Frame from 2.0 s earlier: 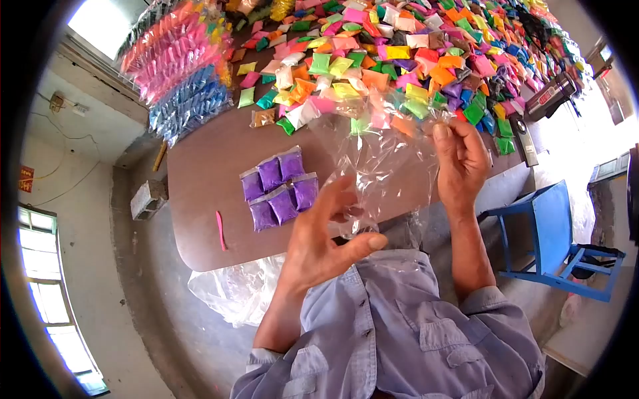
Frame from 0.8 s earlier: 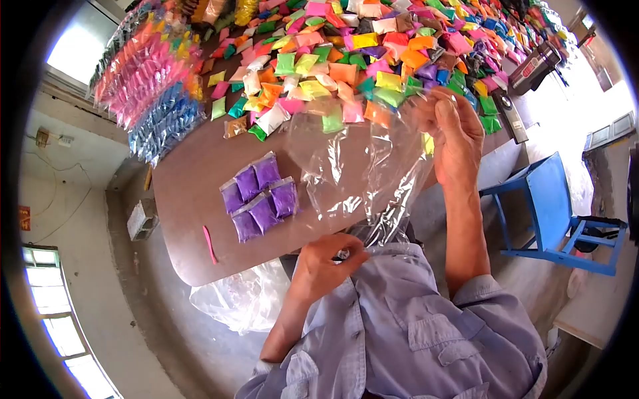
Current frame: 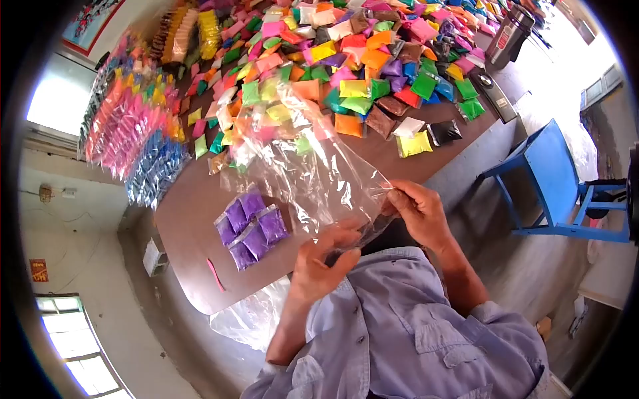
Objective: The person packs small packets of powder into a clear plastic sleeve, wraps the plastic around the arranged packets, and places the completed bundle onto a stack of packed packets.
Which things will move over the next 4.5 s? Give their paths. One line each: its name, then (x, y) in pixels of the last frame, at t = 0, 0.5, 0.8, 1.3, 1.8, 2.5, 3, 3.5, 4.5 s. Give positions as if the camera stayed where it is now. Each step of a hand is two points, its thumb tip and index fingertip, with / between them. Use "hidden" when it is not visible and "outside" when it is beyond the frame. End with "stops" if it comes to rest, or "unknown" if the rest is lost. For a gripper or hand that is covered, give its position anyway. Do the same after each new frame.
clear plastic sleeve: (310, 170) (331, 182) (337, 197) (338, 192) (351, 192) (343, 193) (335, 193) (352, 175) (322, 150)
left hand: (350, 246)/(352, 236) (367, 237)/(379, 215) (389, 225)/(390, 196) (364, 189)/(360, 165) (329, 159)/(312, 134) (381, 223)/(379, 193) (393, 221)/(398, 195) (343, 214)/(322, 179) (337, 209)/(322, 192)
right hand: (391, 193)/(381, 184) (401, 200)/(391, 201) (404, 197)/(394, 201) (416, 196)/(408, 201) (418, 207)/(412, 208) (419, 191)/(412, 193) (410, 187)/(401, 187) (432, 177)/(425, 171) (406, 169)/(399, 159)

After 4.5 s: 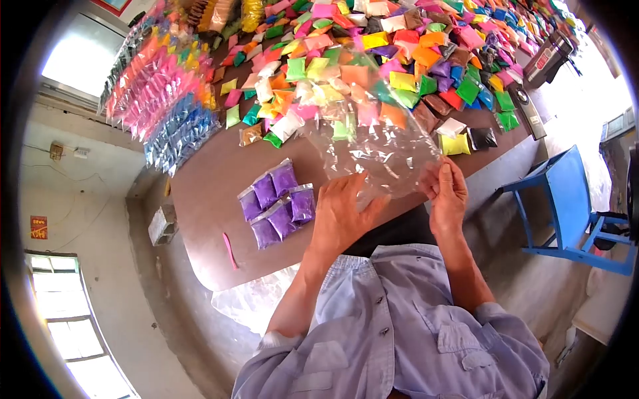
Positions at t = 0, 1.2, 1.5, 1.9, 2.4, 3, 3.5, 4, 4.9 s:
clear plastic sleeve: (369, 135) (357, 164) (357, 164) (357, 163) (358, 166) (361, 162) (354, 165) stops
purple powder packet: (303, 203) (303, 203) (303, 203) (310, 209) (306, 205) (383, 186) (402, 185) (410, 181) (409, 184)
left hand: (378, 195)/(365, 176) (320, 195)/(313, 197) (308, 198)/(291, 194) (300, 199)/(291, 187) (300, 199)/(292, 188) (370, 194)/(369, 176) (380, 197)/(383, 181) (389, 195)/(397, 182) (326, 193)/(325, 185)
right hand: (446, 167)/(440, 157) (378, 178)/(383, 163) (377, 178)/(383, 163) (376, 180)/(383, 165) (376, 182)/(384, 165) (371, 194)/(381, 175) (421, 177)/(422, 163) (421, 171)/(421, 161) (425, 167)/(424, 159)

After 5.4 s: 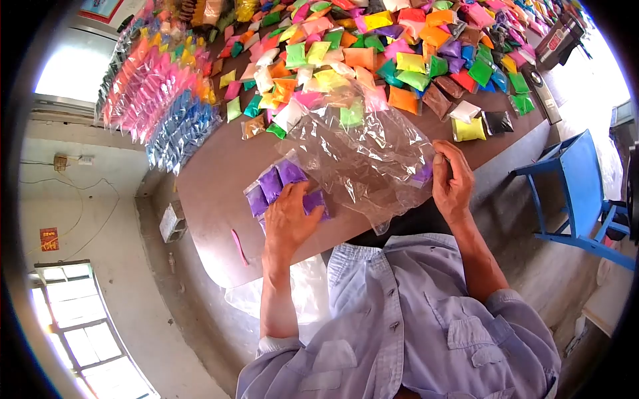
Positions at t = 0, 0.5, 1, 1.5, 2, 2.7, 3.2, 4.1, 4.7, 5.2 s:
purple powder packet: (315, 204) (361, 174) (412, 166) (418, 165) hidden hidden hidden hidden hidden hidden
purple powder packet: (292, 215) (292, 215) (292, 215) (292, 215) (293, 211) (295, 204) (376, 154) (406, 157) hidden hidden
left hand: (316, 206)/(306, 185) (357, 178)/(344, 170) (412, 171)/(407, 159) (405, 174)/(412, 162) (314, 190)/(309, 184) (288, 202)/(284, 197) (368, 158)/(363, 159) (395, 172)/(397, 150) (325, 191)/(319, 182) (308, 214)/(292, 197)
right hand: (439, 155)/(439, 146) (436, 156)/(437, 146) (435, 155)/(435, 145) (430, 156)/(432, 145) (430, 156)/(430, 145) (429, 156)/(431, 146) (430, 156)/(431, 146) (422, 151)/(421, 133) stops

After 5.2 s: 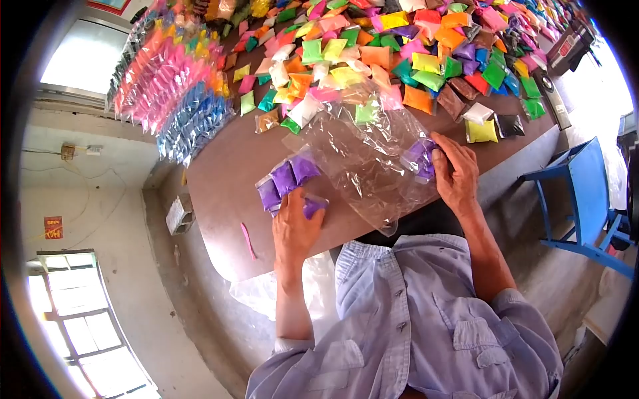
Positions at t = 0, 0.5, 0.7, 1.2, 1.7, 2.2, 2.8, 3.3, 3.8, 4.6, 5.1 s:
purple powder packet: (313, 206) (313, 204) (360, 170) (410, 150) (408, 148) hidden hidden hidden hidden hidden hidden
purple powder packet: (284, 220) (284, 220) (284, 220) (284, 220) (284, 220) (284, 220) (287, 219) (364, 148) (398, 143) hidden hidden
left hand: (320, 209)/(304, 192) (318, 206)/(308, 192) (354, 178)/(347, 166) (395, 156)/(396, 140) (390, 154)/(398, 140) (363, 173)/(360, 156) (289, 217)/(274, 209) (360, 154)/(355, 150) (383, 152)/(385, 137) (340, 180)/(338, 173) (294, 223)/(283, 216)

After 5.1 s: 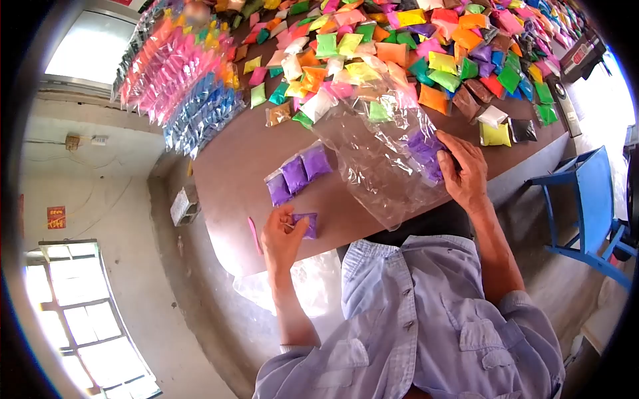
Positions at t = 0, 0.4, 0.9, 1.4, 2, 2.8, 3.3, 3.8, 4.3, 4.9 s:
clear plastic sleeve: (379, 158) (383, 152) (384, 150) (382, 149) (383, 155) (382, 153) (384, 150) (386, 144) (380, 156) (381, 155)
purple powder packet: (305, 224) (361, 153) (405, 131) (407, 131) hidden hidden hidden hidden hidden hidden
purple powder packet: (278, 189) (278, 189) (278, 189) (278, 189) (281, 180) (303, 168) (383, 130) (400, 125) (400, 130) hidden
left hand: (303, 219)/(292, 211) (351, 154)/(345, 150) (395, 132)/(390, 123) (387, 141)/(394, 125) (283, 172)/(275, 165) (304, 172)/(298, 165) (371, 135)/(367, 128) (377, 136)/(384, 118) (383, 137)/(393, 120) (324, 166)/(319, 153)

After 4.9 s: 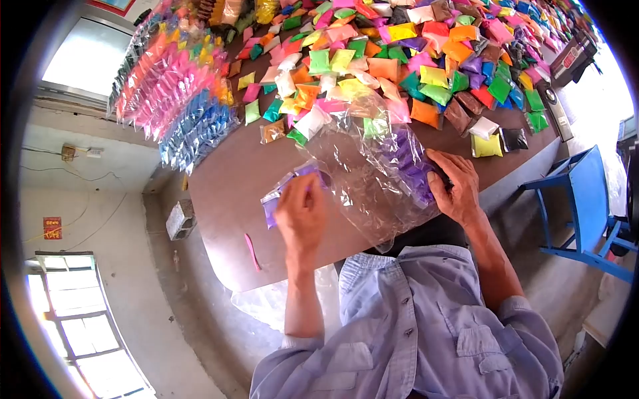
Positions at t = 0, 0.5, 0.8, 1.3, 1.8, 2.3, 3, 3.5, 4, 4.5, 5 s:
clear plastic sleeve: (374, 172) (373, 172) (372, 172) (377, 169) (375, 167) (374, 170) (372, 170) (377, 169) (366, 192) stops
purple powder packet: (312, 175) (310, 184) (321, 177) (375, 140) (384, 138) hidden hidden hidden hidden hidden hidden
purple powder packet: hidden hidden hidden (311, 180) (311, 180) (311, 180) (319, 177) (349, 143) (354, 167) (371, 159) (370, 161)
left hand: (319, 184)/(313, 172) (305, 197)/(294, 183) (317, 183)/(305, 178) (376, 147)/(366, 140) (372, 146)/(377, 128) (297, 182)/(293, 170) (315, 181)/(305, 173) (360, 141)/(351, 132) (354, 174)/(348, 158) (358, 167)/(356, 155) (349, 178)/(351, 166)
right hand: (431, 174)/(431, 152) (431, 174)/(432, 152) (432, 175)/(431, 153) (431, 176)/(431, 155) (430, 175)/(430, 154) (430, 175)/(430, 153) (431, 175)/(431, 153) (431, 176)/(431, 154) (423, 205)/(423, 180) (388, 168)/(381, 139) (386, 170)/(379, 141)

